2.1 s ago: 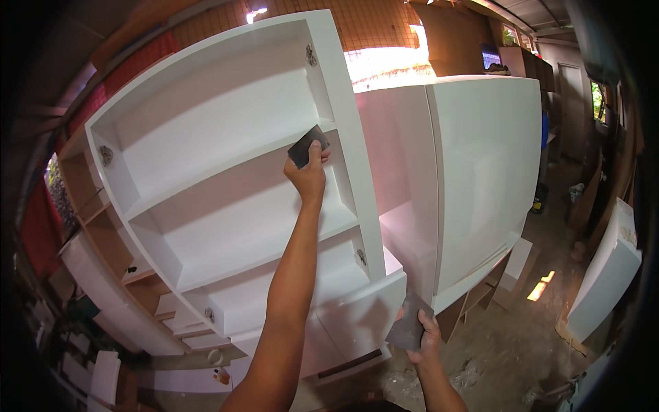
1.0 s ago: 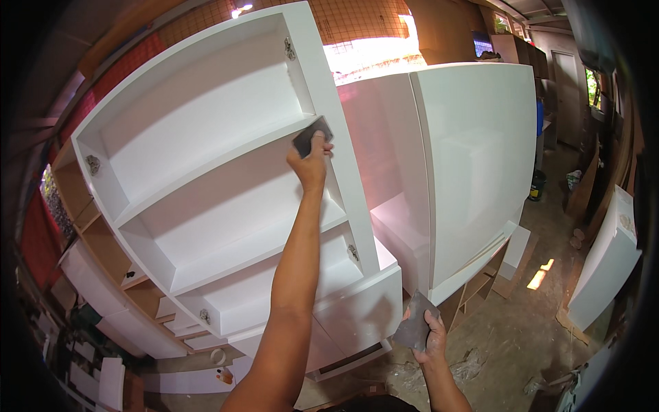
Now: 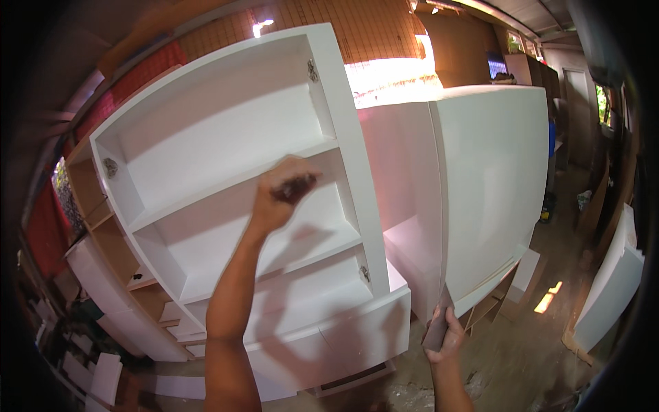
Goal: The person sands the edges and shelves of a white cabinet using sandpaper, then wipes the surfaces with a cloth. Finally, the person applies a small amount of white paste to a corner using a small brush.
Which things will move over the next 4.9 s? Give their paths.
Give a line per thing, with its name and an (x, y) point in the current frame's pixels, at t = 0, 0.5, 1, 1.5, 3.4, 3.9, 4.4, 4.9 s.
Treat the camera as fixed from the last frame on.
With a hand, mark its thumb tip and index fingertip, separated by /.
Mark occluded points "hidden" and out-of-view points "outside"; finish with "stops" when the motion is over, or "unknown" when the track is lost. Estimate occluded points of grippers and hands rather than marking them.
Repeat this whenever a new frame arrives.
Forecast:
small dark metal scraper: (295, 187) (297, 140) (309, 137) (297, 124) (369, 329) (357, 330) (337, 339) (294, 377)
large shiny metal scraper: (438, 321) (438, 333) (431, 333) (430, 337) (397, 348) (429, 322) (369, 348) (330, 370)
left hand: (315, 188)/(323, 178) (295, 146)/(311, 140) (308, 144)/(319, 137) (300, 132)/(302, 131) (373, 328)/(376, 323) (354, 325)/(357, 319) (342, 341)/(341, 333) (303, 382)/(299, 376)
right hand: (452, 308)/(442, 304) (449, 323)/(443, 308) (441, 325)/(437, 314) (442, 326)/(436, 315) (407, 335)/(398, 328) (445, 319)/(449, 307) (373, 351)/(378, 334) (335, 360)/(330, 353)

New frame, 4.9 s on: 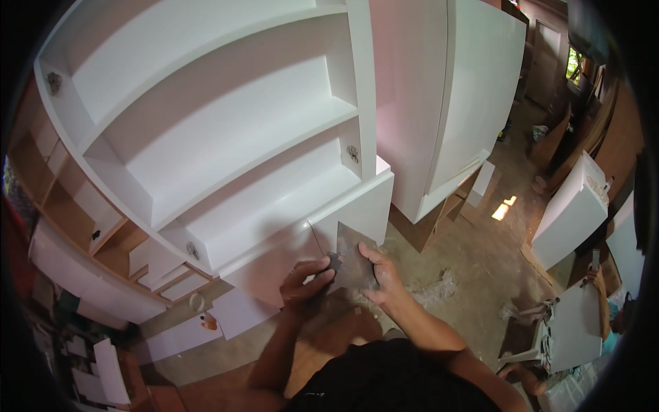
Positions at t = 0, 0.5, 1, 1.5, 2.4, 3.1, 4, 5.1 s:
small dark metal scraper: (324, 276) (339, 257) (396, 223) (375, 34) (363, 14) (382, 20) (354, 82) (395, 133)
large shiny metal scraper: (356, 259) (392, 230) (435, 192) (469, 207) (477, 218) (472, 219) (447, 174) (414, 149)
left hand: (334, 279)/(333, 272) (340, 268)/(349, 253) (386, 225)/(406, 213) (386, 38)/(363, 24) (377, 20)/(352, 6) (389, 29)/(374, 11) (357, 90)/(364, 76) (384, 146)/(405, 144)
right hand: (362, 243)/(350, 239) (400, 215)/(398, 203) (443, 177)/(437, 170) (475, 194)/(472, 190) (483, 208)/(480, 203) (477, 209)/(474, 204) (453, 163)/(441, 156) (419, 135)/(413, 129)

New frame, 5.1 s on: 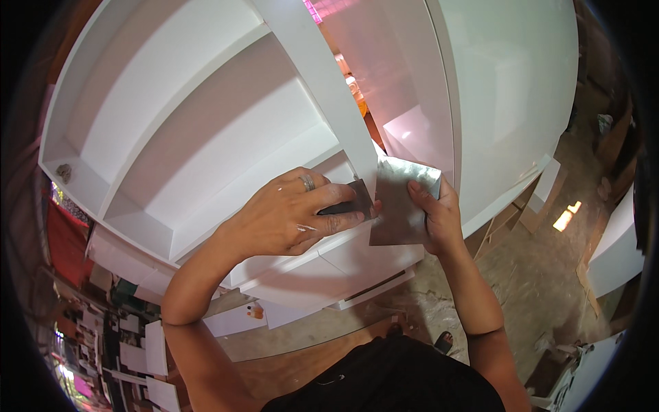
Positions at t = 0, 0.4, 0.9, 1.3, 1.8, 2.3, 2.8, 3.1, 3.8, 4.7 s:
small dark metal scraper: (347, 201) (342, 199) (222, 33) (237, 28) (239, 27) (227, 24) (236, 22) (238, 22) (229, 28) (271, 130)
large shiny metal scraper: (404, 202) (397, 197) (410, 217) (407, 233) (402, 233) (396, 233) (405, 245) (406, 247) (410, 250) (435, 213)
left hand: (328, 223)/(358, 220) (321, 218)/(351, 216) (204, 58)/(228, 31) (224, 50)/(249, 32) (220, 50)/(248, 35) (214, 42)/(232, 25) (226, 27)/(242, 19) (227, 28)/(242, 20) (216, 33)/(233, 26) (254, 149)/(279, 137)
right hand: (410, 183)/(409, 169) (404, 179)/(403, 167) (421, 202)/(418, 191) (416, 220)/(412, 208) unknown

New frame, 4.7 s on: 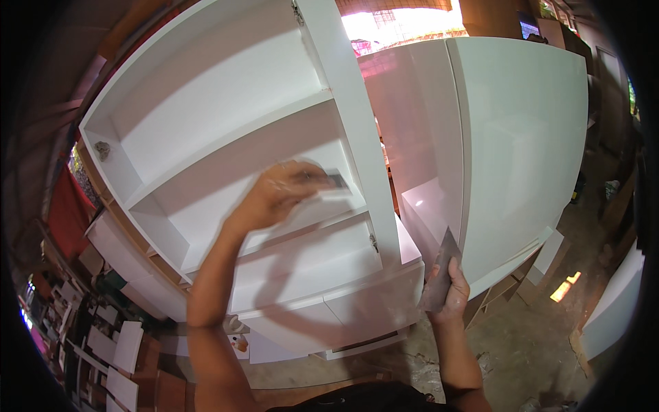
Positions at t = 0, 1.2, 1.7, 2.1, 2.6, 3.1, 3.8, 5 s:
small dark metal scraper: (324, 182) (308, 85) (301, 75) (349, 258) (383, 297) (342, 117) (353, 103) (317, 108)
large shiny metal scraper: (440, 272) (425, 299) (423, 300) (419, 304) (436, 312) (453, 323) (460, 323) (449, 324)
left hand: (306, 194)/(331, 190) (297, 94)/(316, 86) (295, 88)/(311, 78) (340, 257)/(349, 251) (383, 289)/(381, 287) (343, 115)/(336, 118) (352, 104)/(343, 107) (317, 105)/(309, 99)
right hand: (450, 260)/(440, 252) (436, 289)/(430, 281) (434, 290)/(425, 284) (432, 290)/(421, 282) (445, 296)/(436, 284) (463, 309)/(454, 299) (470, 310)/(463, 301) (459, 312)/(454, 305)

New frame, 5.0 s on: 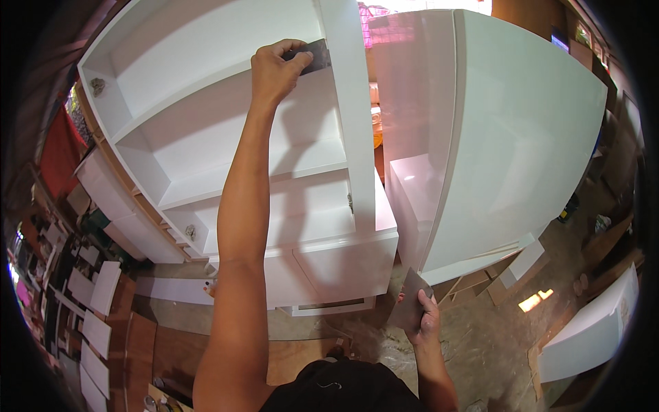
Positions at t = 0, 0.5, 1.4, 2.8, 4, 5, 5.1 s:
small dark metal scraper: (309, 58) (309, 65) (361, 90) (309, 335) (184, 375) (130, 356) (126, 354)
large shiny metal scraper: (410, 302) (410, 304) (417, 311) (327, 322) (174, 359) (132, 356) (133, 356)
left hand: (309, 55)/(303, 48) (310, 62)/(306, 55) (356, 85)/(350, 81) (303, 333)/(305, 332) (180, 370)/(185, 372) (126, 357)/(127, 357) (121, 356)/(123, 357)
right hand: (422, 291)/(418, 283) (422, 293)/(417, 285) (428, 300)/(423, 292) (345, 314)/(349, 302) (181, 351)/(183, 348) (139, 351)/(139, 348) (141, 353)/(141, 350)

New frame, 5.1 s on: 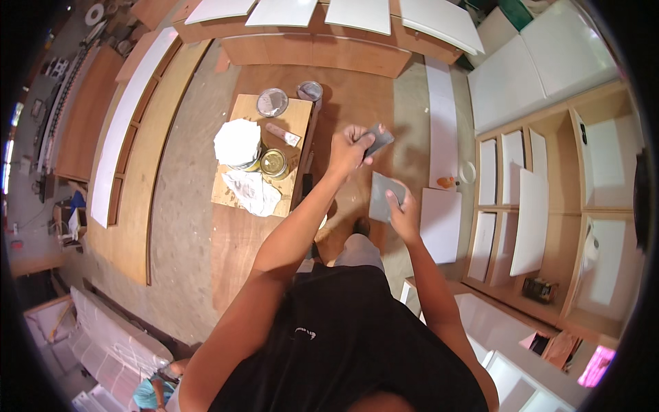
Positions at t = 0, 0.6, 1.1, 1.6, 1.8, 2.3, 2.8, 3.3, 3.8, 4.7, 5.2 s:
small dark metal scraper: (377, 139) (320, 150) (291, 120) (291, 120) (291, 120) (291, 120) (291, 120) hidden hidden hidden hidden
large shiny metal scraper: (386, 198) (345, 146) (291, 120) (291, 120) (291, 120) (291, 120) (291, 120) (291, 120) hidden hidden hidden
white cloth rag: (264, 200) (264, 200) (264, 200) (264, 200) (264, 200) (279, 201) (265, 234) (284, 280) (349, 363) outside outside
left hand: (372, 138)/(371, 139) (319, 148)/(318, 145) (312, 162)/(312, 163) (250, 199)/(241, 202) (242, 194)/(240, 196) (258, 196)/(254, 197) (256, 239)/(256, 229) (285, 298)/(276, 292) (352, 371)/(340, 370) outside outside
right hand: (390, 191)/(393, 182) (346, 148)/(348, 146) (308, 125)/(311, 123) (342, 174)/(342, 175) (295, 195)/(295, 191) (289, 196)/(284, 196) (273, 185)/(267, 213) (266, 242)/(274, 265) (360, 367)/(373, 364) outside outside

